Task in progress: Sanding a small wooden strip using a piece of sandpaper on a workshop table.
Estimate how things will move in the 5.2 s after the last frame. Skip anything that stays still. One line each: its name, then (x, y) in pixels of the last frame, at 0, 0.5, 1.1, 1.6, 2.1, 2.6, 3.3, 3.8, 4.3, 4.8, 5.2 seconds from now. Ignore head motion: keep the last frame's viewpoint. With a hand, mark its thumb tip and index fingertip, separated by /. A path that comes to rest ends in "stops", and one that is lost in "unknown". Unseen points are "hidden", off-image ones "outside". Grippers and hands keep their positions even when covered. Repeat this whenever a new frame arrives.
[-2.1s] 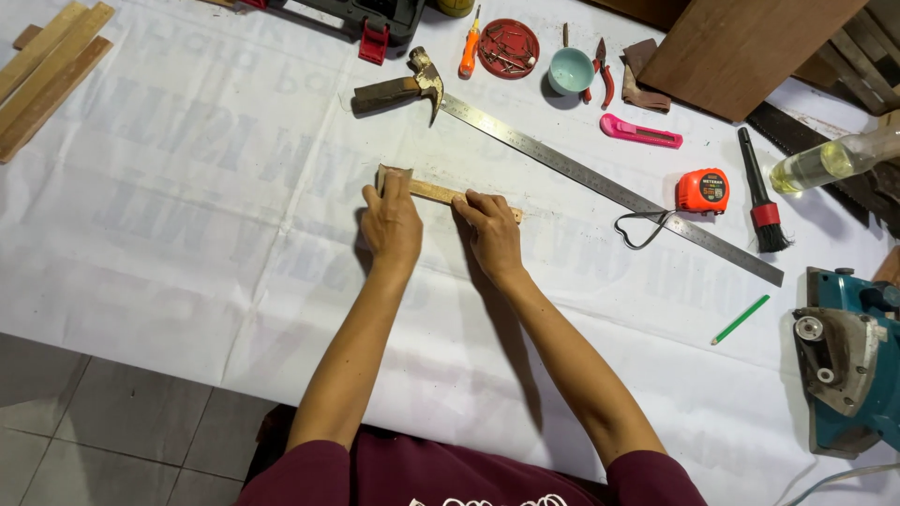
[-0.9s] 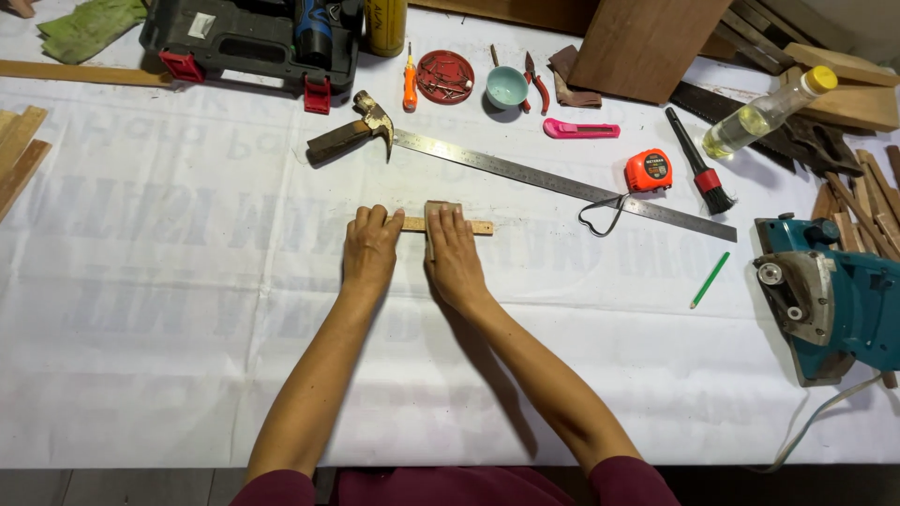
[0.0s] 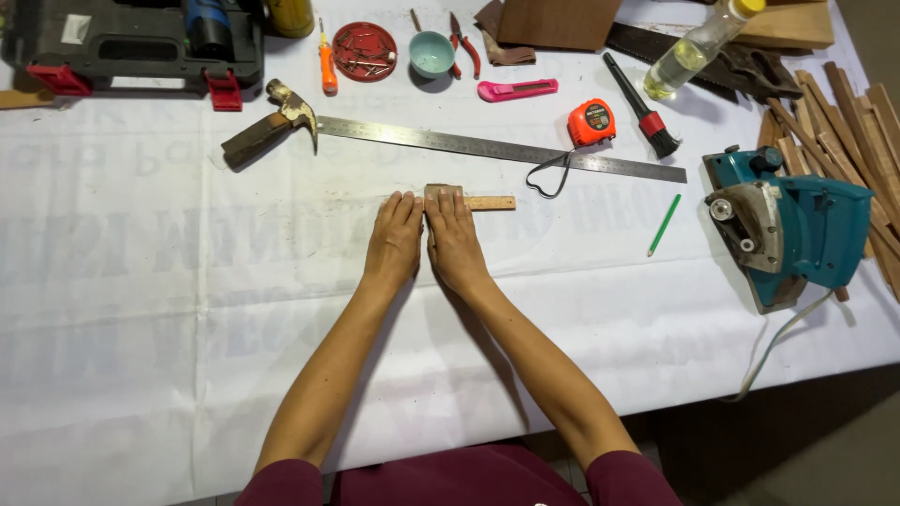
folded brown sandpaper: (443, 211) (467, 214) (487, 220) (461, 219) (478, 213) (499, 209) (480, 210) (459, 219) (456, 202) (409, 187) (410, 189)
left hand: (416, 223)/(419, 199) (432, 217)/(437, 199) (434, 222)/(442, 203) (431, 220)/(438, 199) (426, 222)/(437, 199) (425, 220)/(434, 199) (429, 219)/(436, 200) (430, 219)/(431, 199) (478, 221)/(465, 188) (424, 196)/(419, 180) (430, 195)/(422, 181)
right hand: (434, 231)/(430, 196) (456, 240)/(454, 203) (479, 241)/(477, 204) (457, 242)/(449, 205) (477, 234)/(469, 199) (493, 229)/(492, 196) (482, 233)/(472, 196) (468, 254)/(473, 189) (491, 203)/(486, 187) (494, 206)/(478, 191) (486, 202)/(458, 184)

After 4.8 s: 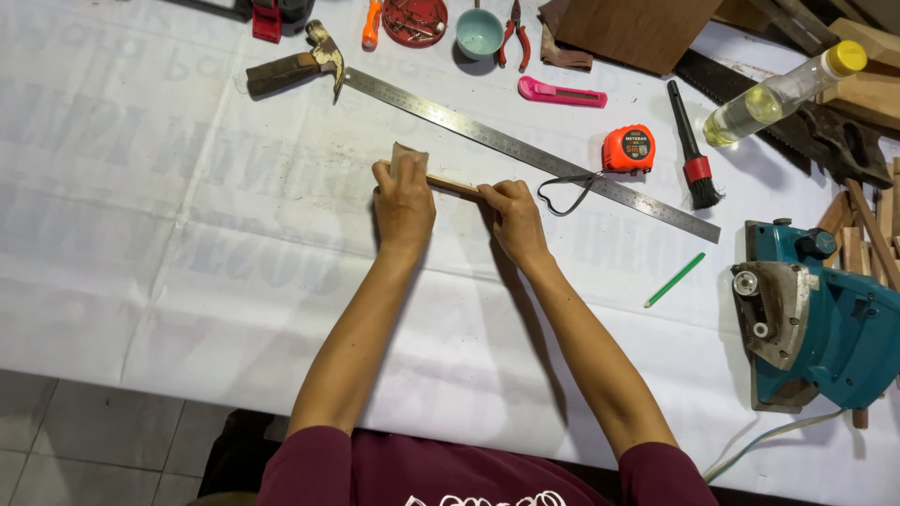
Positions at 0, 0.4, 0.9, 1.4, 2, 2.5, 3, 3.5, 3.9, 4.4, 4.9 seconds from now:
small light wooden strip: (447, 184) (444, 185) (443, 184) (440, 188) (427, 189) (419, 192) (411, 195) (406, 196) (407, 198) (400, 194) (393, 185)
folded brown sandpaper: (406, 170) (407, 173) (436, 187) (401, 179) (377, 184) (380, 195) (363, 195) (372, 197) (383, 199) (410, 198) (409, 192)
left hand: (420, 183)/(419, 165) (427, 183)/(421, 167) (450, 205)/(448, 192) (417, 189)/(412, 173) (389, 198)/(387, 177) (390, 207)/(394, 187) (371, 205)/(375, 188) (381, 202)/(381, 181) (389, 204)/(396, 187) (422, 208)/(423, 187) (432, 202)/(427, 186)
right hand: (491, 209)/(477, 191) (482, 204)/(457, 178) (466, 205)/(457, 184) (437, 200)/(422, 172) (423, 205)/(406, 181) (414, 208)/(402, 184) (421, 204)/(416, 192) (429, 204)/(420, 187) (431, 205)/(425, 189) (436, 210)/(427, 193) (437, 209)/(432, 167)

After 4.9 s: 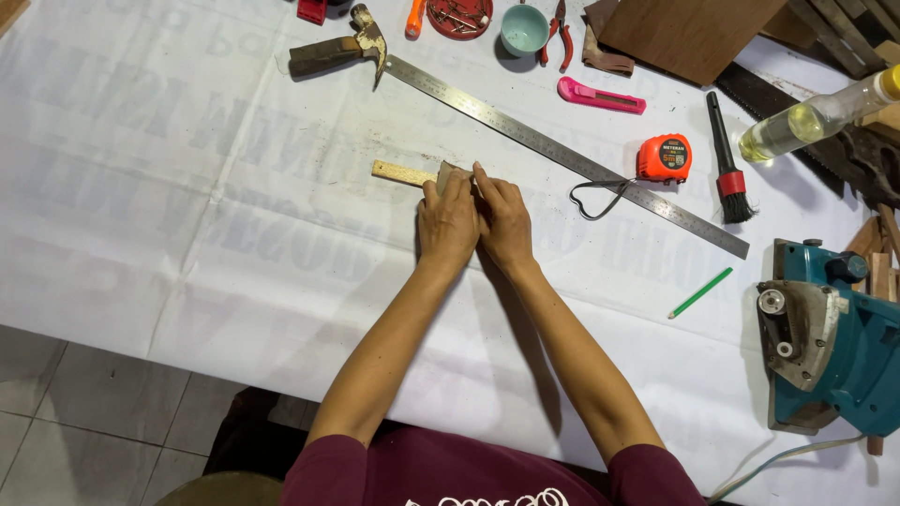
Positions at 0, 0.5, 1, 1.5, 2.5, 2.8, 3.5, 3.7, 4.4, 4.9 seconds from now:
folded brown sandpaper: (450, 188) (454, 200) (461, 199) (504, 211) (501, 210) (479, 207) (468, 219) (467, 212) (422, 182) (415, 188)
left hand: (473, 200)/(468, 183) (421, 192)/(426, 170) (414, 192)/(424, 175) (412, 192)/(424, 179) (418, 191)/(419, 199) (418, 194)/(418, 200) (459, 206)/(444, 181) (493, 224)/(478, 195) (432, 197)/(428, 182) (430, 201)/(424, 194)
right hand: (477, 207)/(476, 165) (419, 242)/(436, 187) (442, 225)/(453, 185) (482, 230)/(496, 190) (491, 229)/(496, 190) (465, 224)/(469, 185) (499, 229)/(491, 194) (503, 220)/(498, 190) (495, 213)/(491, 189) (483, 217)/(464, 187)

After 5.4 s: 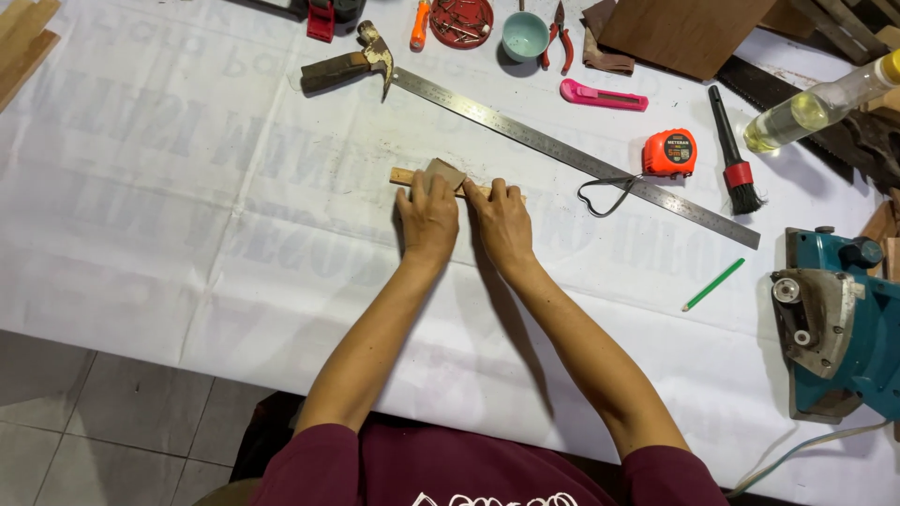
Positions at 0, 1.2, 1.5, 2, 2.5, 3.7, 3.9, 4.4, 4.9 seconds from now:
small light wooden strip: (457, 188) (447, 188) (445, 185) (444, 189) (453, 193) (448, 198) (438, 199) (349, 223) (228, 256)
folded brown sandpaper: (440, 184) (418, 180) (397, 178) (438, 186) (394, 182) (365, 207) stops
left hand: (444, 198)/(442, 191) (428, 191)/(428, 186) (411, 187)/(409, 182) (446, 201)/(447, 195) (404, 191)/(404, 184) (419, 198)/(431, 182) (411, 206)/(423, 191) (330, 237)/(341, 214) (227, 274)/(227, 249)
right hand: (481, 205)/(469, 179) (469, 200)/(458, 174) (468, 198)/(453, 174) (469, 196)/(466, 189) (473, 196)/(468, 191) (472, 206)/(461, 184) (460, 208)/(449, 187) (391, 227)/(353, 205) (278, 246)/(224, 243)

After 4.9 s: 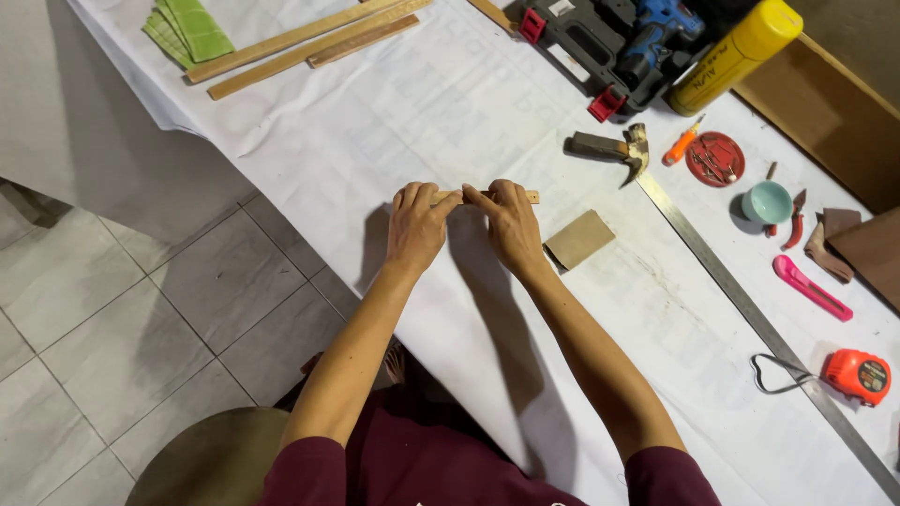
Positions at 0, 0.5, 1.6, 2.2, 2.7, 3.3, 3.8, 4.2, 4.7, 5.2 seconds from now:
small light wooden strip: (471, 197) (401, 126) (315, 13) (319, 21) (317, 21) (316, 31) (316, 31) (316, 31) hidden hidden
left hand: (443, 209)/(460, 192) (382, 150)/(394, 130) (316, 51)/(324, 36) (319, 57)/(325, 41) (322, 59)/(322, 44) (387, 114)/(389, 94) (480, 169)/(487, 148) (540, 209)/(553, 192) (618, 272)/(637, 255) (713, 339)/(749, 325)
right hand: (493, 212)/(465, 187) (430, 142)/(397, 119) (348, 41)/(320, 17) (351, 47)/(326, 23) (355, 56)/(325, 23) (407, 122)/(392, 83) (489, 183)/(494, 144) (548, 223)/(562, 190) (617, 284)/(644, 257) (704, 352)/(751, 328)

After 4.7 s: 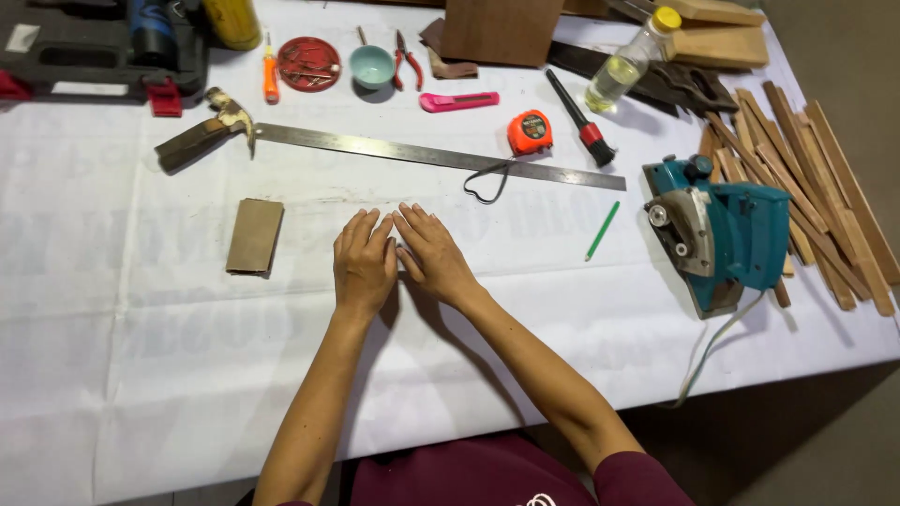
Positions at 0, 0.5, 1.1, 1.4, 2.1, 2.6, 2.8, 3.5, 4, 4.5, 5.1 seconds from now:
long dark brown wooden strip: (782, 198) (782, 198) (782, 198) (782, 198) (782, 198) (762, 188) (775, 183) (789, 186) (730, 193) (710, 203) (710, 203)
left hand: (391, 241)/(389, 219) (485, 230)/(492, 202) (656, 226)/(677, 201) (765, 205)/(792, 182) (752, 178)/(774, 179) (744, 179)/(751, 187) (749, 179)/(761, 184) (754, 168)/(771, 172) (740, 188)/(746, 188) (728, 187)/(745, 180) (737, 195)/(739, 185)
right hand: (399, 251)/(396, 215) (489, 241)/(497, 201) (656, 243)/(677, 203) (753, 221)/(793, 182) (787, 220)/(806, 195) (775, 225)/(780, 208) (778, 224)/(783, 207) (771, 218)/(778, 205) (782, 207)/(781, 198) (734, 234)/(747, 226) (754, 221)/(765, 221)

